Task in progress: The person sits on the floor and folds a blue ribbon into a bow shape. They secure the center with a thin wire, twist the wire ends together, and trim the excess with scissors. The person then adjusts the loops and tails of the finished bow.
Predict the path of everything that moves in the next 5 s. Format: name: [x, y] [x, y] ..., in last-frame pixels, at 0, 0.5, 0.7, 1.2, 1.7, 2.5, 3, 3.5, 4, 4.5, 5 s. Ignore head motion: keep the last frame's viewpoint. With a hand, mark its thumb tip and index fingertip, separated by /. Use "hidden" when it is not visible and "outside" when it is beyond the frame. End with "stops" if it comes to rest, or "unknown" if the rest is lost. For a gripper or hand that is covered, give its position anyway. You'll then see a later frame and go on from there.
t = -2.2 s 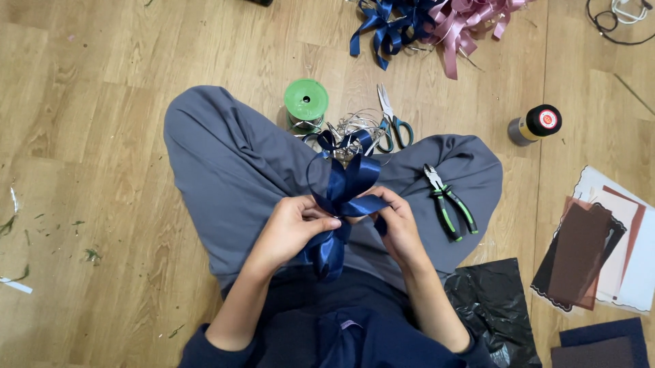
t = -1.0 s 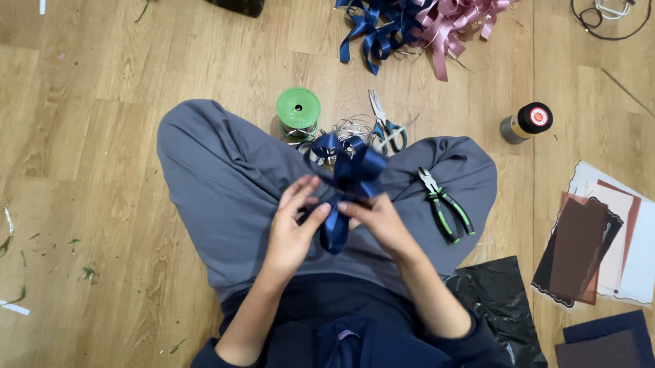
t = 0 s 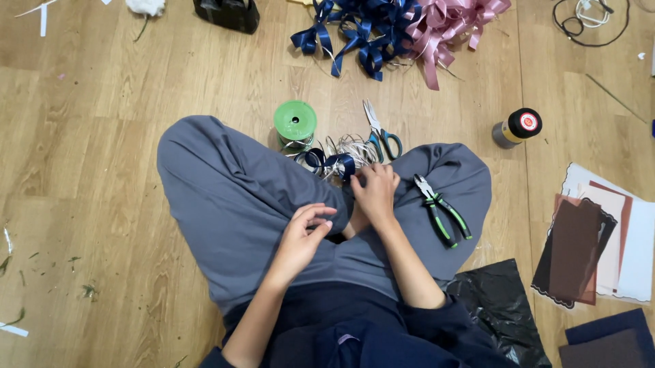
blue satin ribbon strip: [345, 166] [367, 166] [423, 147] [383, 154] [342, 205] [374, 184] [406, 226] [490, 299] [483, 302] [532, 231] [394, 261]
blue ribbon spool: [311, 160] [311, 160] [310, 159] [327, 158] [313, 259] [368, 232] [359, 230] [212, 199] [255, 198] [367, 219] [371, 227]
left hand: [329, 224]/[334, 210] [328, 210]/[332, 201] [322, 178]/[318, 174] [319, 161]/[314, 159] [288, 217]/[302, 235] [360, 220]/[334, 180] [356, 222]/[361, 202] [174, 182]/[195, 179] [270, 189]/[260, 175] [369, 218]/[371, 191] [374, 289]/[369, 289]
right hand: [351, 179]/[357, 178] [387, 158]/[388, 159] [475, 146]/[473, 149] [500, 191]/[491, 197] [355, 272]/[328, 238] [379, 223]/[370, 234] [419, 208]/[414, 223] [644, 339]/[606, 325] [649, 305]/outside [538, 247]/[508, 261] [410, 245]/[389, 239]

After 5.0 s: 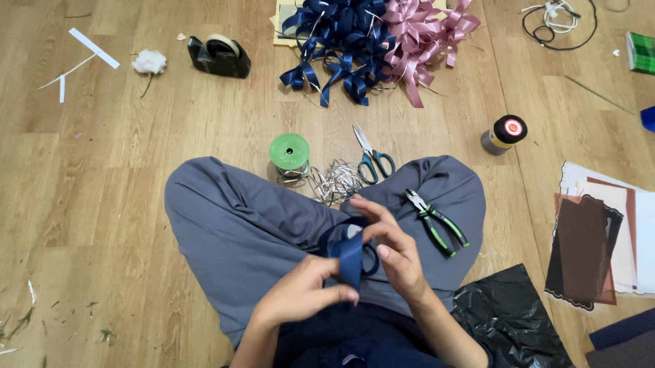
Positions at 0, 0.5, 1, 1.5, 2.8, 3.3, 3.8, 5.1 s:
blue satin ribbon strip: [351, 260] [333, 245] [344, 222] [353, 188] [353, 179] [319, 235] [348, 219] [334, 212]
left hand: [358, 296]/[354, 297] [295, 246]/[304, 251] [248, 233]/[252, 225] [289, 223]/[323, 201] [307, 232]/[320, 244] [304, 226]/[300, 197] [307, 224]/[310, 208] [343, 236]/[336, 203]
right hand: [379, 248]/[363, 246] [373, 263]/[373, 265] [467, 217]/[457, 212] [458, 233]/[454, 210] [486, 191]/[511, 153] [340, 256]/[324, 215] [405, 218]/[394, 226] [333, 212]/[333, 207]

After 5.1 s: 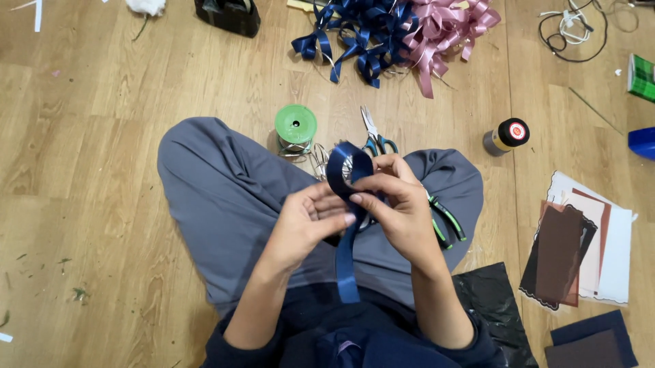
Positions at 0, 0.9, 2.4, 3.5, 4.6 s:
blue satin ribbon strip: [350, 194] [329, 191] [340, 254] [391, 220] [387, 204]
left hand: [353, 219]/[350, 184] [338, 190]/[328, 173] [275, 253]/[283, 246] [390, 213]/[378, 214] [388, 202]/[373, 213]
right hand: [353, 194]/[353, 188] [346, 199]/[344, 188] [614, 199]/[613, 213] [405, 212]/[409, 208] [402, 218]/[402, 204]

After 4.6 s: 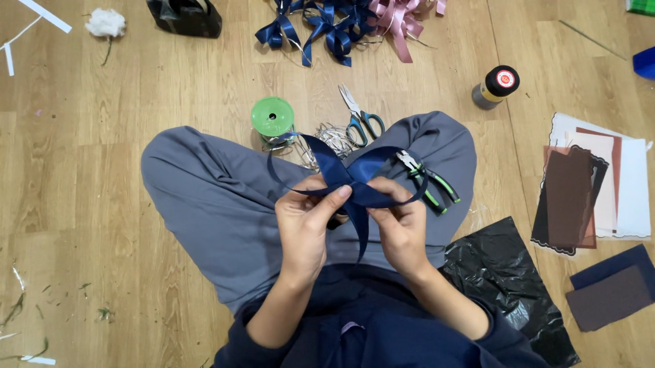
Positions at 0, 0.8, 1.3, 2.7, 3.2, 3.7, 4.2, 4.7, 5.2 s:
blue satin ribbon strip: [351, 189] [347, 184] [357, 180] [369, 198] [360, 248] [321, 205] [265, 198] [277, 205] [254, 201]
left hand: [351, 187]/[337, 200] [350, 181]/[339, 181] [355, 181]/[342, 182] [367, 198]/[375, 206] [359, 272]/[372, 256] [269, 209]/[277, 194] [218, 211]/[232, 197] [224, 210]/[252, 197] [226, 190]/[224, 186]
right hand: [370, 200]/[368, 185] [349, 200]/[348, 181] [357, 173]/[363, 186] [369, 204]/[373, 205] [394, 179]/[342, 182] outside/[648, 157] [335, 245]/[332, 196] [303, 256]/[288, 238] [321, 272]/[322, 258]

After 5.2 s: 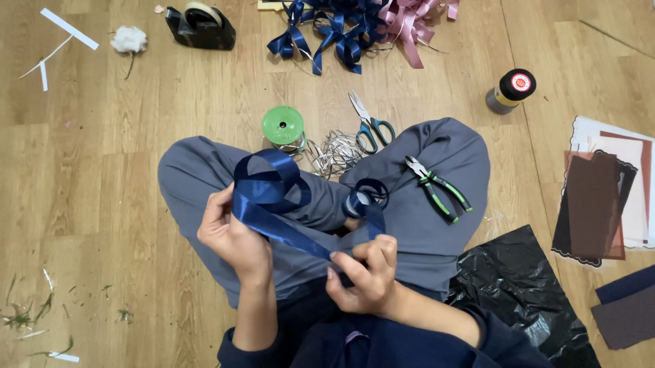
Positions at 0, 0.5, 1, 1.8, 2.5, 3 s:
blue satin ribbon strip: [268, 199] [278, 199] [264, 197] [276, 205] [271, 205] [310, 206]
left hand: [243, 189]/[241, 185] [270, 185]/[265, 185] [265, 178]/[258, 181] [277, 195]/[272, 197] [252, 198]/[250, 199] [319, 201]/[312, 191]
right hand: [331, 268]/[333, 254] [354, 221]/[341, 206] [383, 263]/[385, 269] [341, 289]/[325, 275] [332, 250]/[333, 259] [335, 204]/[330, 207]

